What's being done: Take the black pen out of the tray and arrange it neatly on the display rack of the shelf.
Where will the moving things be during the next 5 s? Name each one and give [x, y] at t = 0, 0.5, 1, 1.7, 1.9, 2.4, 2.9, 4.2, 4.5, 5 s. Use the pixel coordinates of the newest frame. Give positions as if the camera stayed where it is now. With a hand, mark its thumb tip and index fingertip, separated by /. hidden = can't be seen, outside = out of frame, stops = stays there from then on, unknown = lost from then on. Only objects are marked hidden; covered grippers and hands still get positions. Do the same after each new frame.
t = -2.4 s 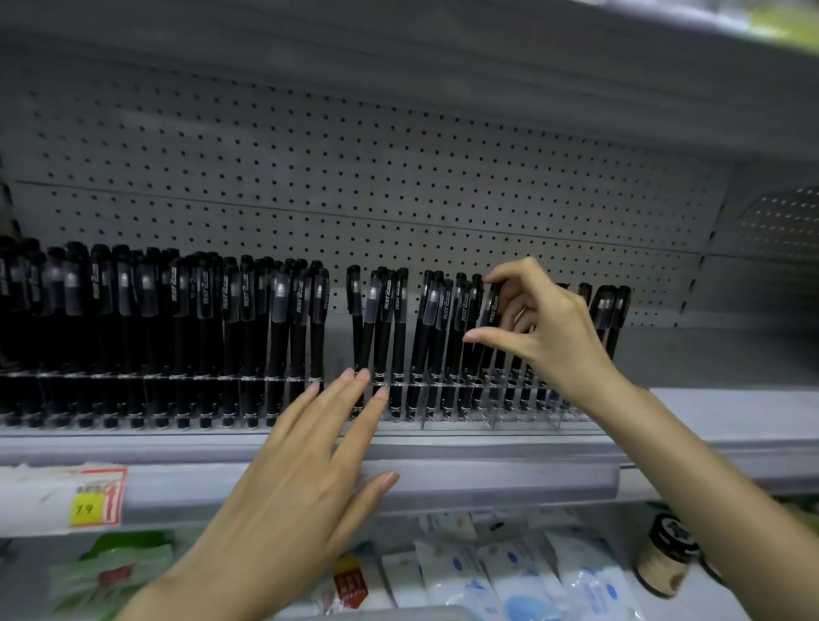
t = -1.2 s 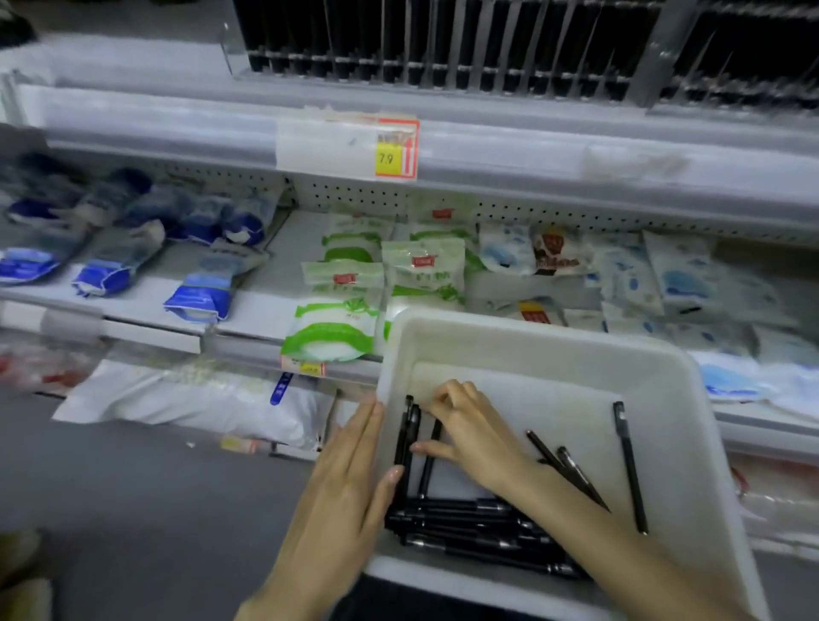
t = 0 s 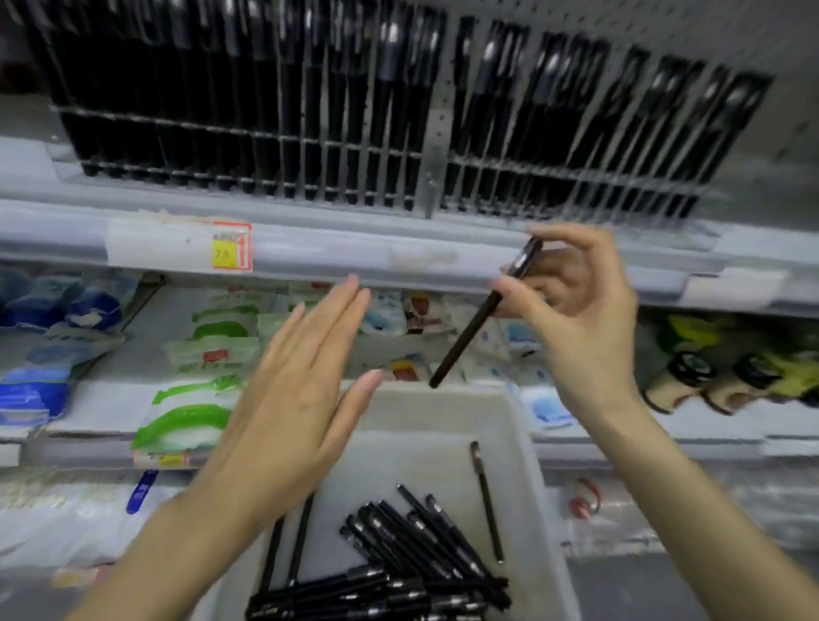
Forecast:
black pen: [485, 314] [758, 61] [679, 73] [636, 103] [627, 112] [627, 112] hidden hidden hidden hidden
black pen: [271, 553] [271, 553] [271, 553] [271, 553] [271, 553] [271, 553] [271, 553] [263, 540] [339, 486] [369, 543]
left hand: [378, 366]/[368, 286] [605, 227]/[586, 179] [592, 217]/[577, 171] [587, 216]/[573, 169] [586, 217]/[571, 170] [471, 270]/[459, 208] [241, 519]/[230, 446] [240, 482]/[253, 449] [270, 439]/[278, 394] [301, 404]/[307, 372]
right hand: [492, 279]/[530, 231] [784, 12]/outside [670, 44]/outside [615, 107]/[653, 34] [630, 100]/[677, 10] [505, 210]/[509, 128] [312, 507]/[316, 454] [261, 517]/[266, 501] [341, 433]/[337, 423] [388, 457]/[389, 457]

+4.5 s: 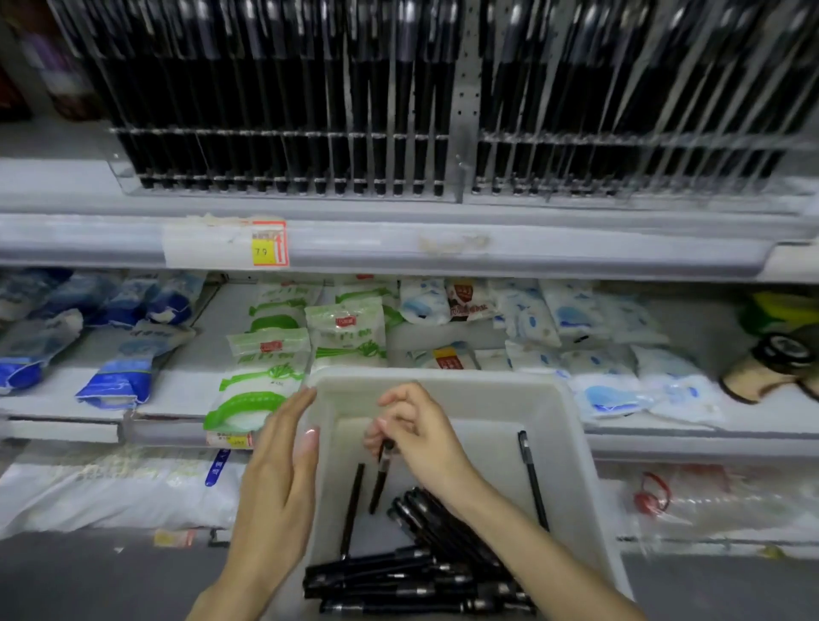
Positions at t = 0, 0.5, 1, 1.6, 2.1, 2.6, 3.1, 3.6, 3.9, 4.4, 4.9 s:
black pen: [381, 474] [415, 530] [415, 530] [415, 530] hidden hidden hidden hidden hidden hidden hidden
black pen: [352, 510] [352, 510] [352, 510] [344, 510] [564, 316] outside outside [794, 4] outside [740, 37] [706, 72]
left hand: [310, 428]/[318, 385] [338, 394]/[345, 364] [293, 458]/[297, 423] [277, 460]/[283, 425] [430, 272]/[435, 218] [638, 178]/[610, 149] [662, 182]/[624, 141] [672, 182]/[624, 143] stops
right hand: [381, 423]/[376, 412] [429, 447]/[430, 447] [366, 469]/[366, 448] [341, 515]/[345, 508] [530, 307]/[498, 286] outside outside outside outside [743, 9]/outside [717, 50]/outside

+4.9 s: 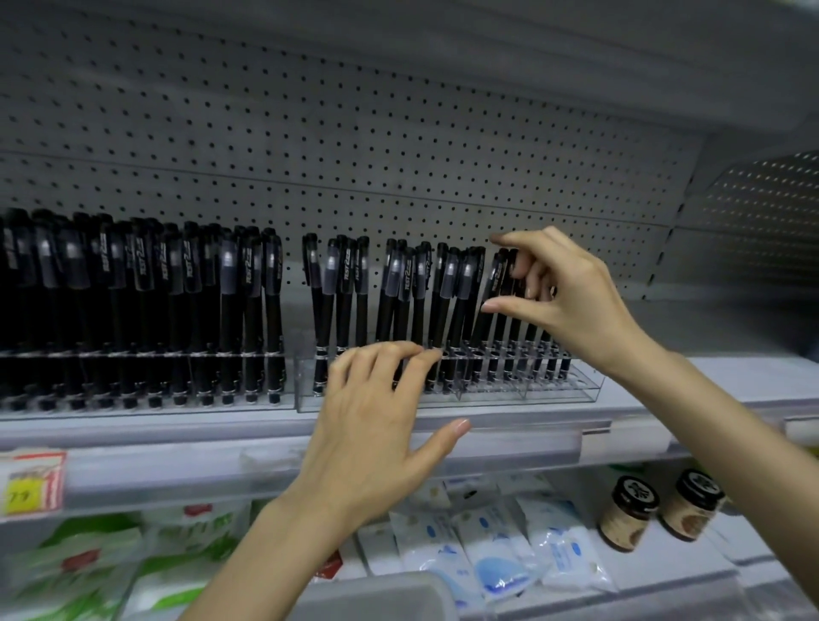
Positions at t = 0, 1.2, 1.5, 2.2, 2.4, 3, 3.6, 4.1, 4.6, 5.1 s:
black pen: hidden outside outside [605, 296] [570, 289] [499, 309] [495, 314] hidden hidden hidden
left hand: [470, 408]/[439, 357] outside outside [466, 416]/[446, 353] [470, 414]/[449, 363] [486, 420]/[460, 357] [461, 414]/[453, 353] outside outside outside
right hand: [485, 304]/[489, 238] outside outside [634, 237]/[706, 225] [589, 242]/[646, 228] [486, 293]/[510, 255] [485, 311]/[509, 250] outside outside outside

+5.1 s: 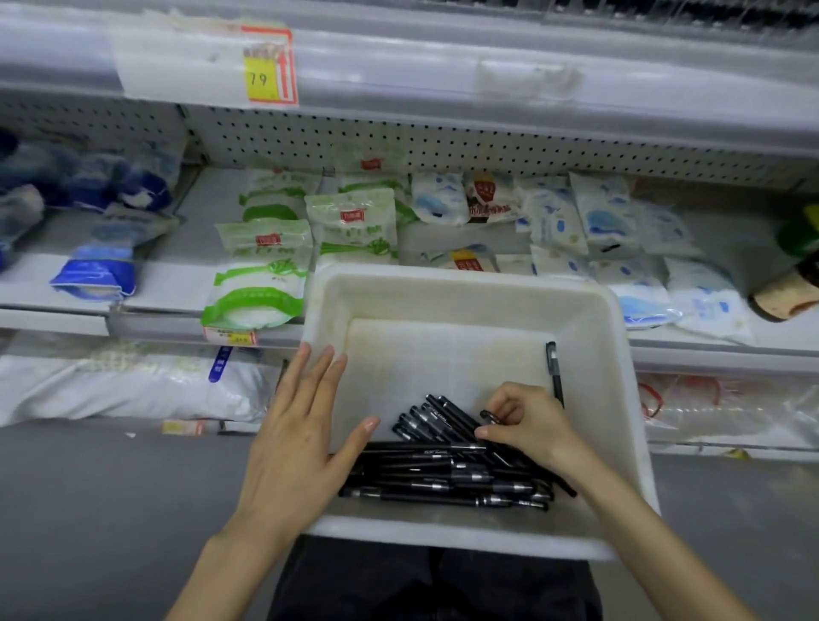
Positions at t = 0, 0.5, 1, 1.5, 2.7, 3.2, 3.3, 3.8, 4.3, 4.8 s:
black pen: [527, 453] [601, 383] outside outside outside hidden hidden hidden hidden hidden
left hand: [373, 413]/[340, 353] [529, 314]/[495, 238] outside [815, 69]/outside outside [507, 298]/[476, 212] [404, 376]/[373, 306] [352, 436]/[302, 366] [348, 438]/[303, 369] [345, 439]/[303, 369]
right hand: [473, 435]/[487, 418] [588, 353]/[621, 328] unknown

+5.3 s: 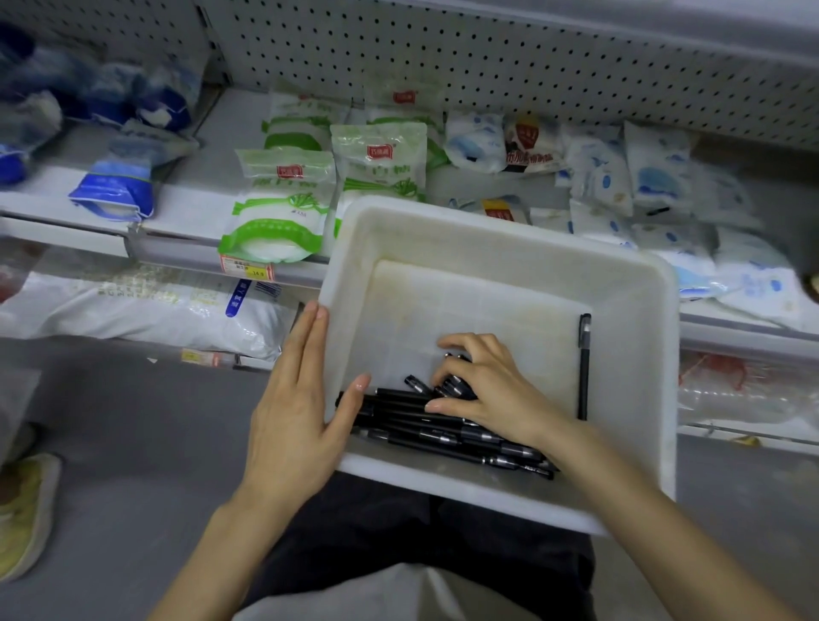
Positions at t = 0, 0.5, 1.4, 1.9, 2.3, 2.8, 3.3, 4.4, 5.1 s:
black pen: [448, 405] [449, 407] [510, 345] outside hidden outside hidden hidden hidden
black pen: [584, 368] [584, 368] [584, 368] [584, 368] [584, 368] [584, 368] [584, 368] [562, 358] [780, 239]
left hand: [362, 376]/[324, 303] [362, 375]/[325, 302] [390, 290]/[356, 208] outside outside outside outside [418, 307]/[384, 242] [625, 198]/[626, 90]
right hand: [425, 406]/[431, 386] [434, 409]/[440, 397] [512, 347]/[527, 357] unknown

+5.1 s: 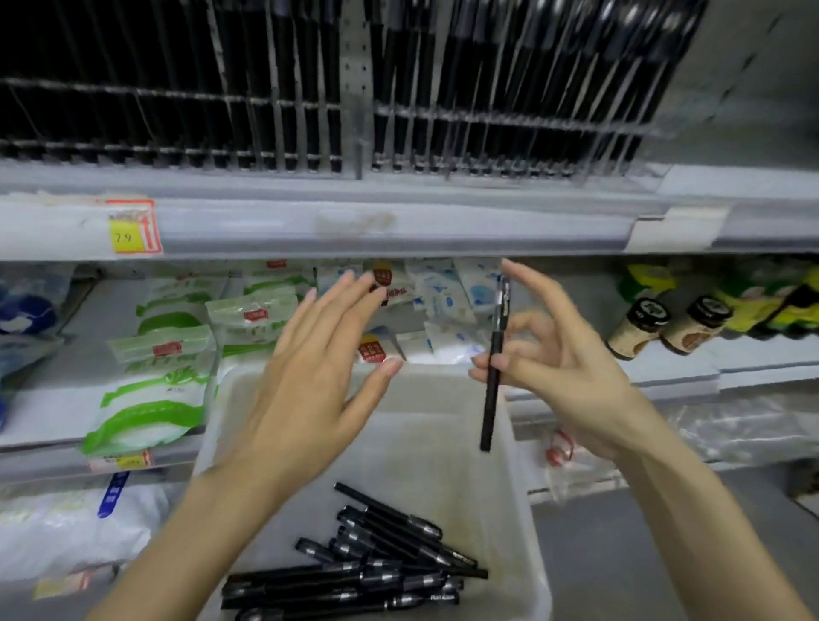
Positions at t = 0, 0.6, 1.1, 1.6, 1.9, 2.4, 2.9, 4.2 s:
black pen: [494, 362] outside [645, 66] [670, 54] hidden hidden hidden hidden
black pen: hidden hidden hidden hidden hidden [337, 569] [336, 569] [422, 428]
left hand: [397, 356]/[383, 286] [570, 180]/[549, 129] [576, 178]/[552, 125] [494, 240]/[478, 176] [266, 480]/[234, 423] [246, 527]/[199, 464] [237, 529]/[198, 466] [321, 422]/[296, 351]
right hand: [491, 359]/[499, 262] outside [636, 60]/outside [549, 203]/[589, 112] [390, 508]/[395, 473] [350, 572]/[361, 555] [333, 590]/[347, 562] [447, 417]/[434, 402]

